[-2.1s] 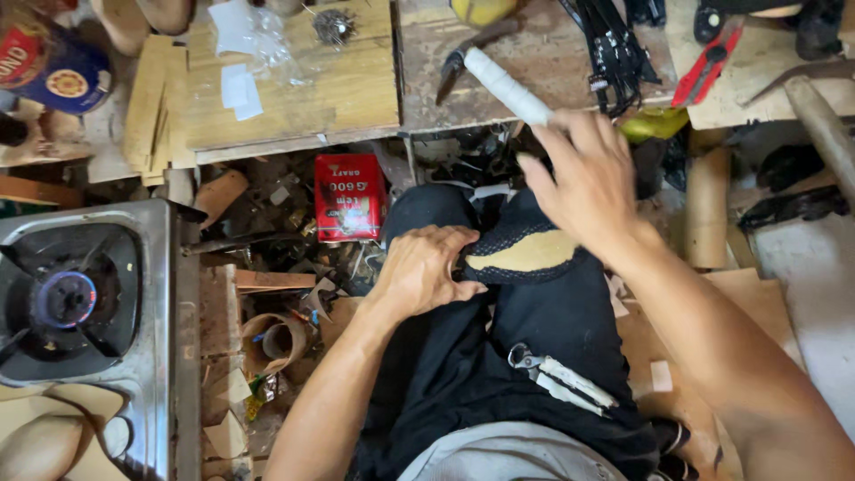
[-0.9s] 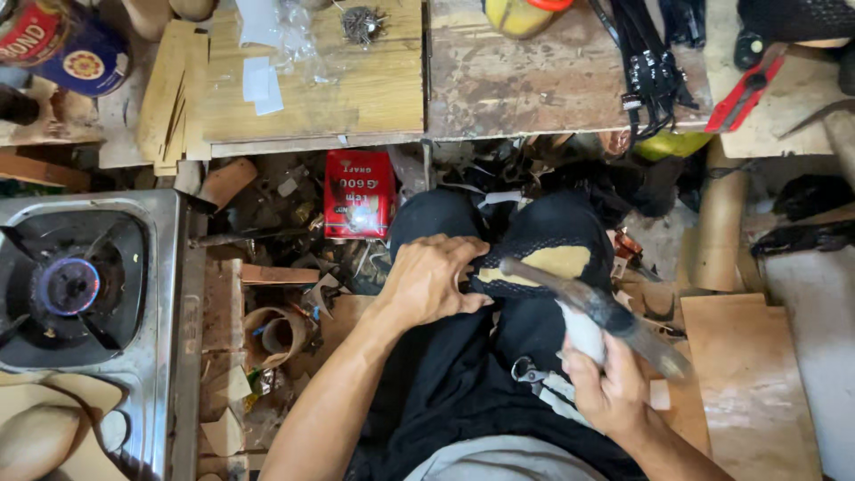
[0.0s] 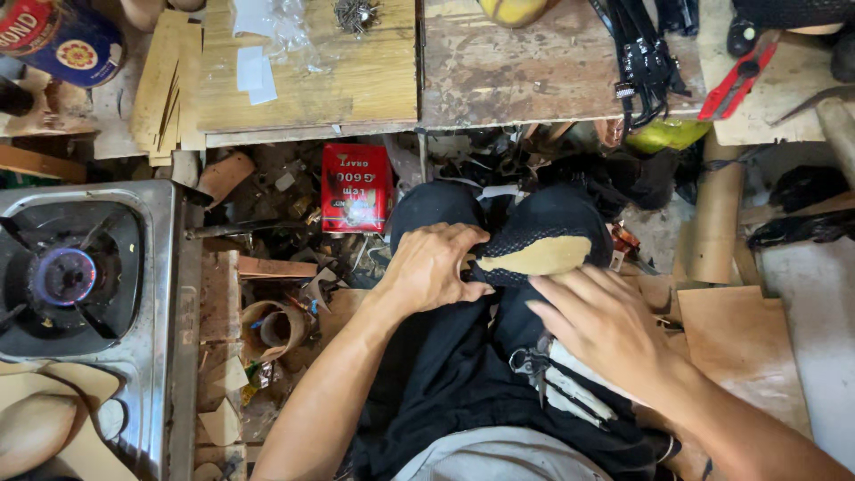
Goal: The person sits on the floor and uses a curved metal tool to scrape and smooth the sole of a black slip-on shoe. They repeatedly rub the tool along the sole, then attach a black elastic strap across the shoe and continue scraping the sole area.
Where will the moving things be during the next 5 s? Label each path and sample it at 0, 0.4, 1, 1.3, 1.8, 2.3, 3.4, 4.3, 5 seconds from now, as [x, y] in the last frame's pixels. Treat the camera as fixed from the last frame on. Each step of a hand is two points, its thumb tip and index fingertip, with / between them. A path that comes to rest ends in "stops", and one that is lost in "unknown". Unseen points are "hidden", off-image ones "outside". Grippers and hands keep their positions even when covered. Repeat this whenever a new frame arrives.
hammer with white-wrapped handle: [568, 358] [568, 358] [568, 358] [568, 358] [568, 358] [568, 358] [645, 362] [523, 314] [530, 301]
black mesh shoe on wooden last: [521, 255] [494, 256] [498, 257] [496, 259] [497, 260] [500, 262] [517, 262] stops
right hand: [540, 316]/[540, 284] [482, 265]/[481, 250] [483, 269]/[480, 256] [485, 268]/[483, 257] [488, 261]/[484, 253] [488, 278]/[479, 262] [625, 388]/[634, 332] [508, 333]/[516, 295] [518, 321]/[523, 298]

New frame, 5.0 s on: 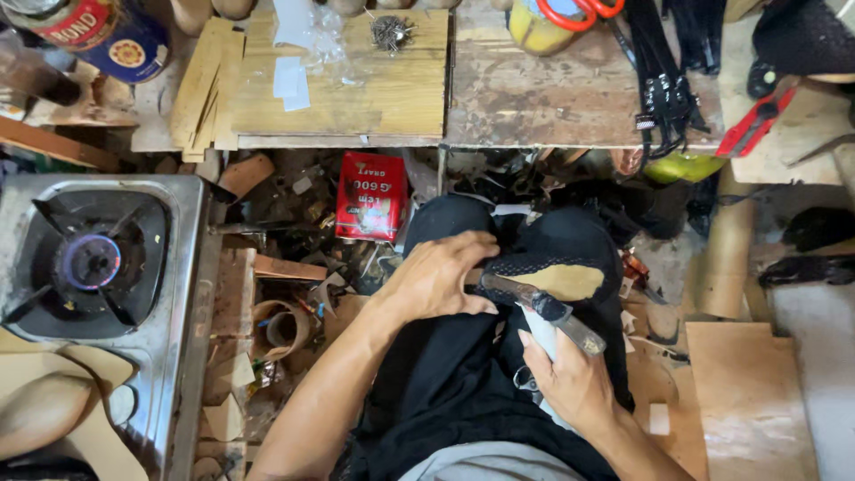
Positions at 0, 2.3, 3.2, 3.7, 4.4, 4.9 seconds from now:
hammer with white-wrapped handle: [541, 321] [577, 320] [610, 312] [630, 275] [619, 266] [693, 402]
black mesh shoe on wooden last: [532, 279] [514, 291] [514, 291] [521, 275] [518, 282] [515, 279]
tan cardboard strip: hidden [208, 64] [527, 340] [529, 290] [523, 285] [521, 281]
left hand: [487, 308]/[492, 247] [230, 76]/[204, 82] [495, 352]/[498, 338] [453, 260]/[464, 242] [475, 281]/[464, 247] [473, 270]/[461, 248]
right hand: [527, 340]/[534, 317] [568, 335]/[587, 313] [573, 343]/[590, 311] [593, 300]/[609, 272] [582, 291]/[597, 266] [629, 388]/[642, 360]

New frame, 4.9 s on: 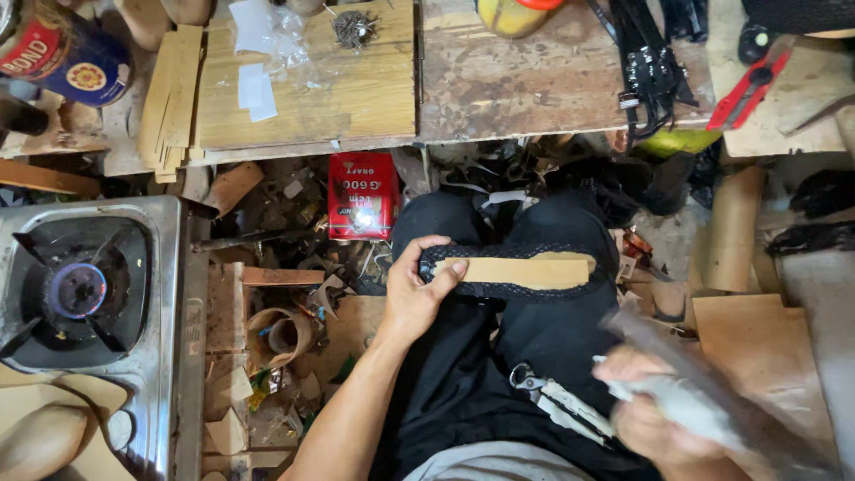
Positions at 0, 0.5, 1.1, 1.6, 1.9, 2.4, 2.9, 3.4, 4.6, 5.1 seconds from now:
hammer with white-wrapped handle: [688, 398] [577, 312] [622, 316] [509, 309] [528, 298] [623, 303] [539, 103] [544, 97] stops
black mesh shoe on wooden last: [508, 271] [508, 270] [506, 270] [515, 269] [515, 270] [513, 283] [525, 337] [502, 254] [505, 268] [471, 259]
left hand: [462, 265]/[449, 244] [460, 264]/[447, 242] [454, 263]/[443, 242] [425, 251]/[446, 239] [440, 266]/[448, 242] [453, 268]/[450, 251] [480, 381]/[493, 321] [482, 325]/[468, 263] [448, 237]/[469, 196] [396, 191]/[472, 186]
right hand: [624, 383]/[636, 353] [575, 342]/[589, 332] [605, 338]/[623, 316] [510, 343]/[518, 324] [522, 335]/[529, 310] [602, 329]/[620, 298] [555, 131]/[539, 88] [588, 224]/[598, 198] [562, 293]/[536, 243] [495, 355]/[517, 253]

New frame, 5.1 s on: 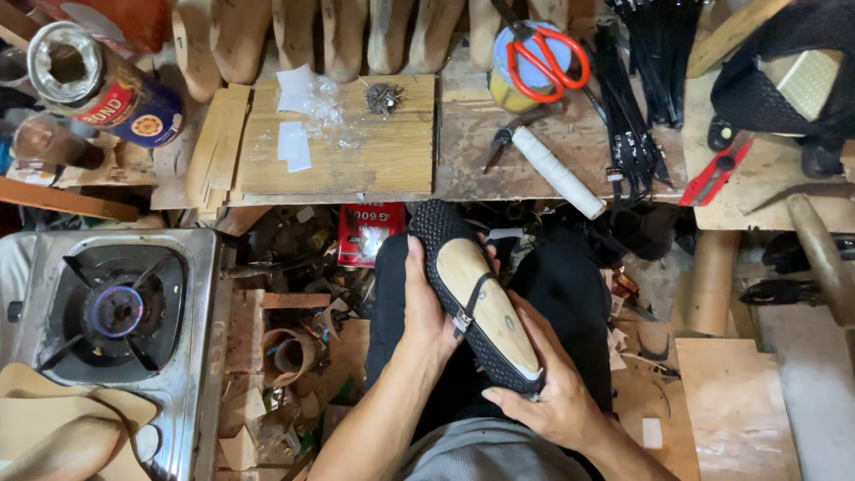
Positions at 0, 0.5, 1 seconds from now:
black mesh shoe on wooden last: [474, 302] [501, 255] hidden
left hand: [410, 237]/[478, 237] [404, 216]/[461, 206] [438, 121]/[474, 133]
right hand: [492, 392]/[515, 303] [530, 304]/[552, 273] unknown

